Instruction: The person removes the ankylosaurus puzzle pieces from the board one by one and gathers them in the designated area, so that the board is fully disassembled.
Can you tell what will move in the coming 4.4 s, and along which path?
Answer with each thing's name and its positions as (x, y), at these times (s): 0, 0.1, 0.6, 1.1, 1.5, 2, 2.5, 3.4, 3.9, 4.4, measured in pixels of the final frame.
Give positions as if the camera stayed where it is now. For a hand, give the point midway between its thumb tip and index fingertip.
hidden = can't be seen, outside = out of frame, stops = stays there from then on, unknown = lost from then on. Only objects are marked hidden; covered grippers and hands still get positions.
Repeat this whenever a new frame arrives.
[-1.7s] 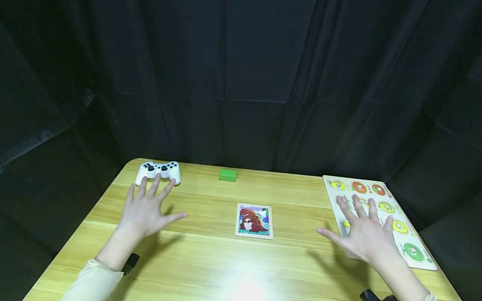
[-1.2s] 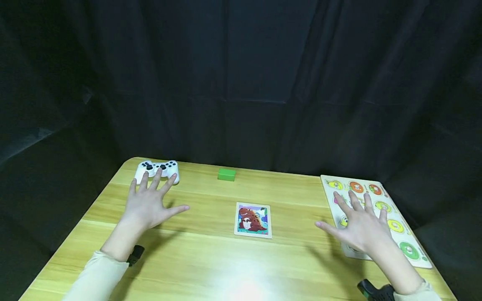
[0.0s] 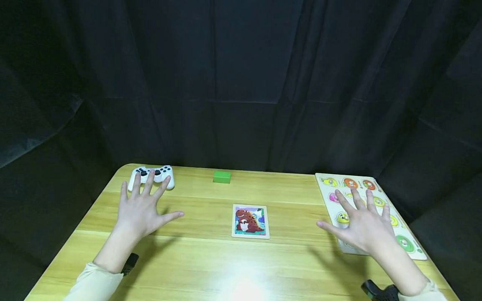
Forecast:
left hand: (187, 193) (187, 192) (186, 191) (198, 189) (221, 191) (243, 200) (248, 213) (248, 219) stops
right hand: (332, 203) (332, 204) (329, 205) (306, 199) (287, 197) (261, 197) (250, 204) stops

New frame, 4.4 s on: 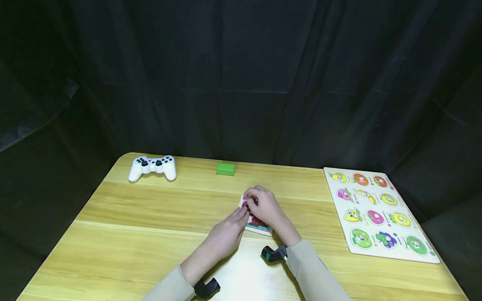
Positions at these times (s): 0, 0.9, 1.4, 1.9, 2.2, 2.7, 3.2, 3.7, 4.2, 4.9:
left hand: (255, 216) (253, 220) (253, 219) (253, 221) (254, 223) (252, 223) (251, 224) (249, 223) (247, 224) (245, 225)
right hand: (255, 197) (254, 195) (254, 195) (255, 195) (253, 198) (251, 198) (251, 202) (251, 205) (247, 207) (251, 203)

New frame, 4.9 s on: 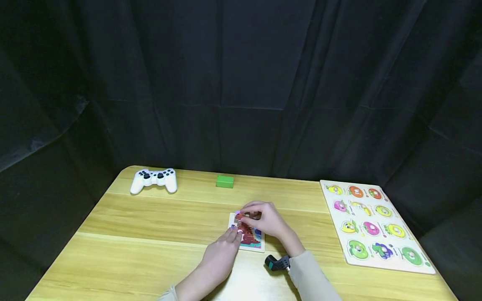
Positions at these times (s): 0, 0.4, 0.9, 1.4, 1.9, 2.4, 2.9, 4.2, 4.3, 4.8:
red dinosaur head puzzle piece: (240, 216) (264, 215) (264, 218) (266, 218) stops
right hand: (250, 213) (273, 214) (274, 216) (275, 217) (273, 202) (246, 217) stops

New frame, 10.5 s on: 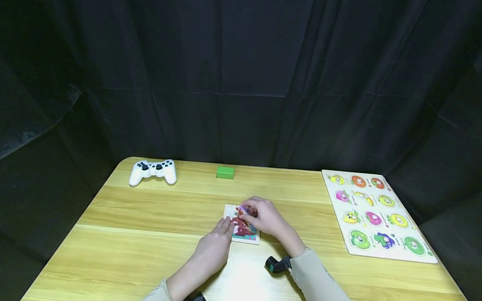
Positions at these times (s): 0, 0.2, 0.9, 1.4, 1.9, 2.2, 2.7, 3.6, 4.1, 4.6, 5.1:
purple and red puzzle piece: (243, 210) (243, 210) (242, 210) (243, 211) (242, 211) (242, 211) (242, 211) (243, 210) (239, 210) (235, 209) (266, 197)
left hand: (241, 226) (241, 226) (247, 229) (261, 232) stops
right hand: (249, 209) (248, 208) (248, 210) (246, 211) (247, 211) (247, 211) (247, 211) (250, 211) (242, 210) (241, 209) (269, 197)

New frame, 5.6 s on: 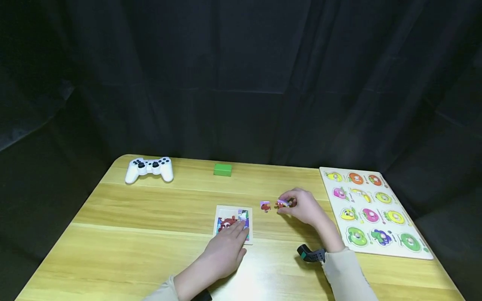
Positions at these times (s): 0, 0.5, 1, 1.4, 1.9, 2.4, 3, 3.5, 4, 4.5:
white and green puzzle piece: (243, 214) (243, 214) (243, 214) (243, 214) (242, 216) (241, 217) (241, 217) (300, 201) (299, 208) (299, 208)
left hand: (256, 235) (255, 235) (255, 236) (255, 236) (255, 236) (243, 245) unknown
right hand: (285, 203) (286, 203) (286, 202) (261, 204) (252, 211) (247, 214) (248, 213) (304, 198) (303, 206) (304, 206)

